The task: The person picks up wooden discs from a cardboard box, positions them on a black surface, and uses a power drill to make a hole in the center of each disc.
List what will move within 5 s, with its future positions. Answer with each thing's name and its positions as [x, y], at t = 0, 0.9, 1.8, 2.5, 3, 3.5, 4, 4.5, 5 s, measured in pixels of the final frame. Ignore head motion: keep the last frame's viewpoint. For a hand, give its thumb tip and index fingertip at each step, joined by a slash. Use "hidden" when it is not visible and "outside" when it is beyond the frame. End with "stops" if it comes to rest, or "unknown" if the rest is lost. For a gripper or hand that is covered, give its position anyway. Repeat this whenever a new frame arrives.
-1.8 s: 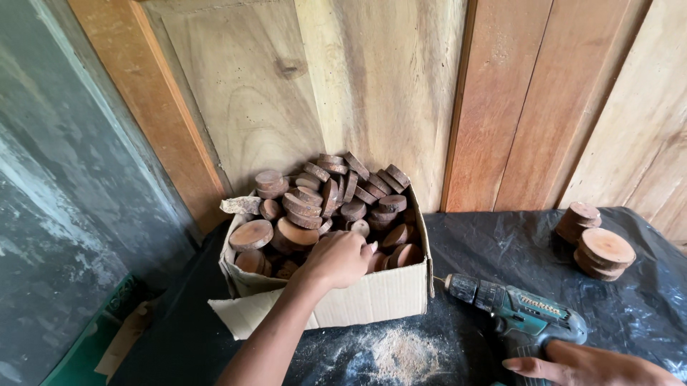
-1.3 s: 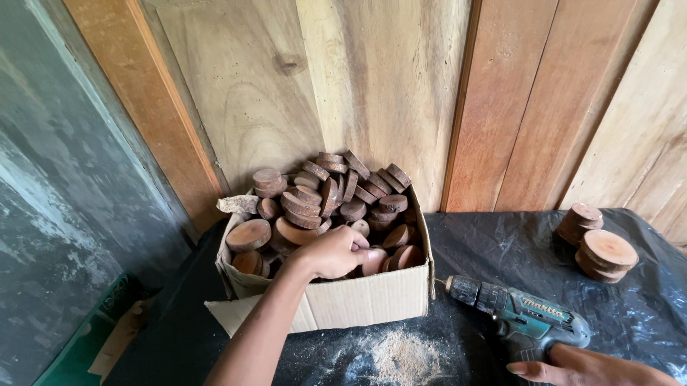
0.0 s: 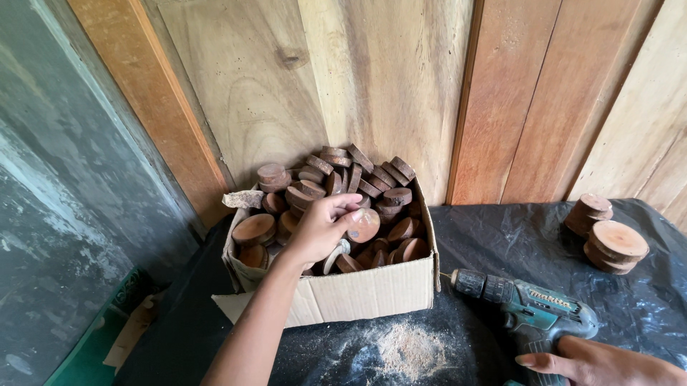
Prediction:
teal Makita cordless drill: [534, 318] [534, 318] [534, 318] [541, 324] [605, 317] [574, 329] [542, 318] [541, 327] [539, 326]
reddish wooden disc: [362, 225] [407, 280] [425, 326] [417, 324] [412, 321] [401, 308] stops
left hand: [360, 216]/[362, 196] [393, 273]/[404, 247] [406, 314]/[410, 311] [402, 310]/[419, 302] [399, 313]/[422, 299] [385, 298]/[418, 289] [385, 295]/[421, 302] [388, 294]/[427, 301] [387, 292]/[428, 293]
right hand: [559, 385]/[520, 379] [522, 356]/outside [551, 363]/[527, 355] [541, 317]/[528, 350] [629, 321]/[556, 340] [592, 357]/[523, 324] [546, 339]/[502, 331] [544, 337]/[506, 339] [539, 341]/[503, 345]

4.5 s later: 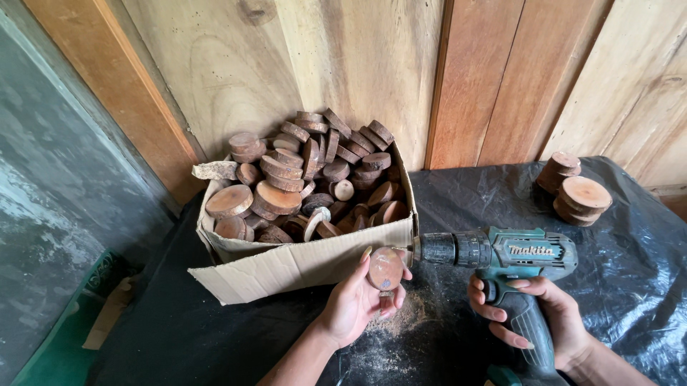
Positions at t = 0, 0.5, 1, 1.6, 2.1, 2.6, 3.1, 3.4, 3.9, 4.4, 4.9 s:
left hand: [368, 254]/[407, 259] [368, 252]/[408, 252] [364, 252]/[403, 267] [367, 255]/[403, 276] [362, 258]/[399, 275] [360, 256]/[402, 269] [361, 254]/[400, 276] [363, 255]/[402, 271] stops
right hand: [516, 284]/[480, 289] [511, 288]/[478, 294] [507, 293]/[474, 296] [503, 296]/[468, 298] stops

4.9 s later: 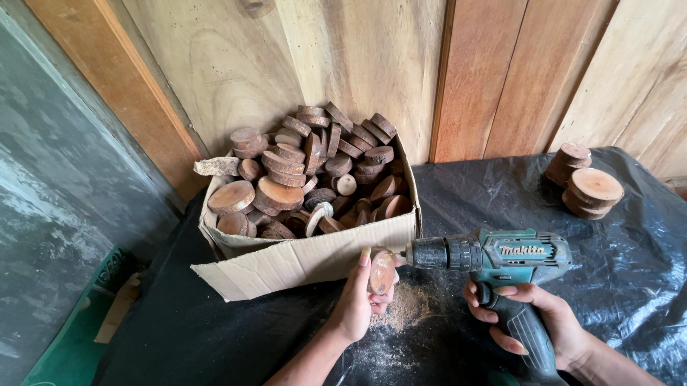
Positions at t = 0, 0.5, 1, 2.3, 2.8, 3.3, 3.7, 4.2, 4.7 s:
left hand: [363, 254]/[408, 266] [368, 258]/[398, 275] [360, 260]/[388, 286] [362, 262]/[393, 266] [370, 265]/[386, 281] [379, 267]/[388, 276] stops
right hand: [504, 291]/[471, 296] [500, 300]/[469, 298] [498, 304]/[470, 300] [498, 301]/[471, 302] [499, 303]/[474, 301] [501, 306]/[475, 304] [495, 291]/[474, 303] [494, 302]/[474, 302] [492, 301]/[481, 307]

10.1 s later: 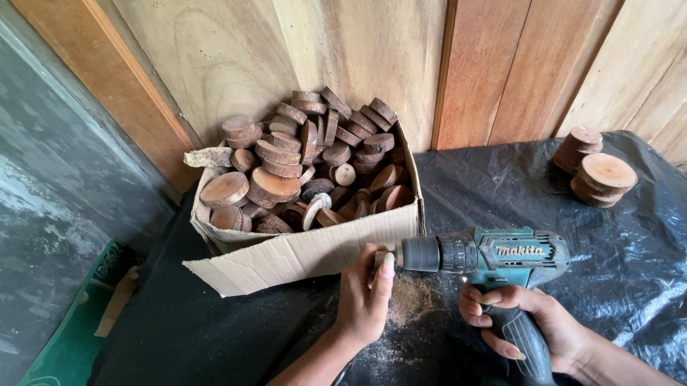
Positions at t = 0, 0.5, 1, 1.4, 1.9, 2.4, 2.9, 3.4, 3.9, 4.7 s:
teal Makita cordless drill: [505, 278] [519, 281] [519, 281] [516, 281] [508, 282] [504, 283] [512, 283] [511, 281] [507, 281] [521, 277]
left hand: [391, 264]/[394, 272] [383, 258]/[393, 267] [380, 258]/[387, 269] [383, 258]/[387, 268] [395, 266]/[395, 270] [392, 264]/[394, 270] [378, 257]/[386, 270] [386, 261]/[390, 267] [394, 263]/[393, 270] [393, 266]/[382, 255]
right hand: [488, 300]/[476, 306] [495, 301]/[479, 303] [497, 300]/[481, 302] [497, 300]/[481, 303] [493, 301]/[479, 306] [496, 300]/[481, 306] [498, 300]/[481, 302] [495, 300]/[479, 302] [490, 299]/[476, 303] [510, 292]/[490, 292]

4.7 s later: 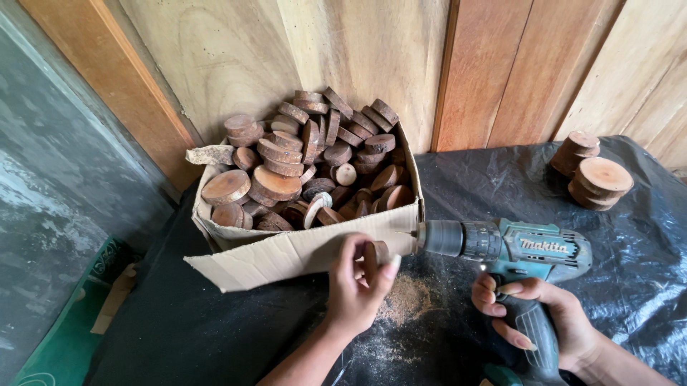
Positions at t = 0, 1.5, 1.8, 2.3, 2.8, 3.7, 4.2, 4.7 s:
teal Makita cordless drill: [524, 271] [485, 283] [490, 281] [500, 300] stops
reddish wooden disc: [376, 263] [370, 262] [381, 268] [389, 275] [402, 286] [402, 287] [402, 287] [397, 267]
left hand: [394, 264]/[383, 253] [402, 262]/[367, 239] [408, 268]/[377, 244] [417, 276]/[387, 251] [434, 296]/[400, 263] [440, 299]/[400, 264] [439, 298]/[400, 263] [373, 251]/[418, 263]
right hand: [509, 291]/[489, 291] [484, 282]/[460, 291] [498, 278]/[483, 287] [508, 300]/[504, 311] [439, 321]/[452, 283] [438, 241]/[452, 250] [427, 266]/[443, 257] [429, 280]/[427, 244]

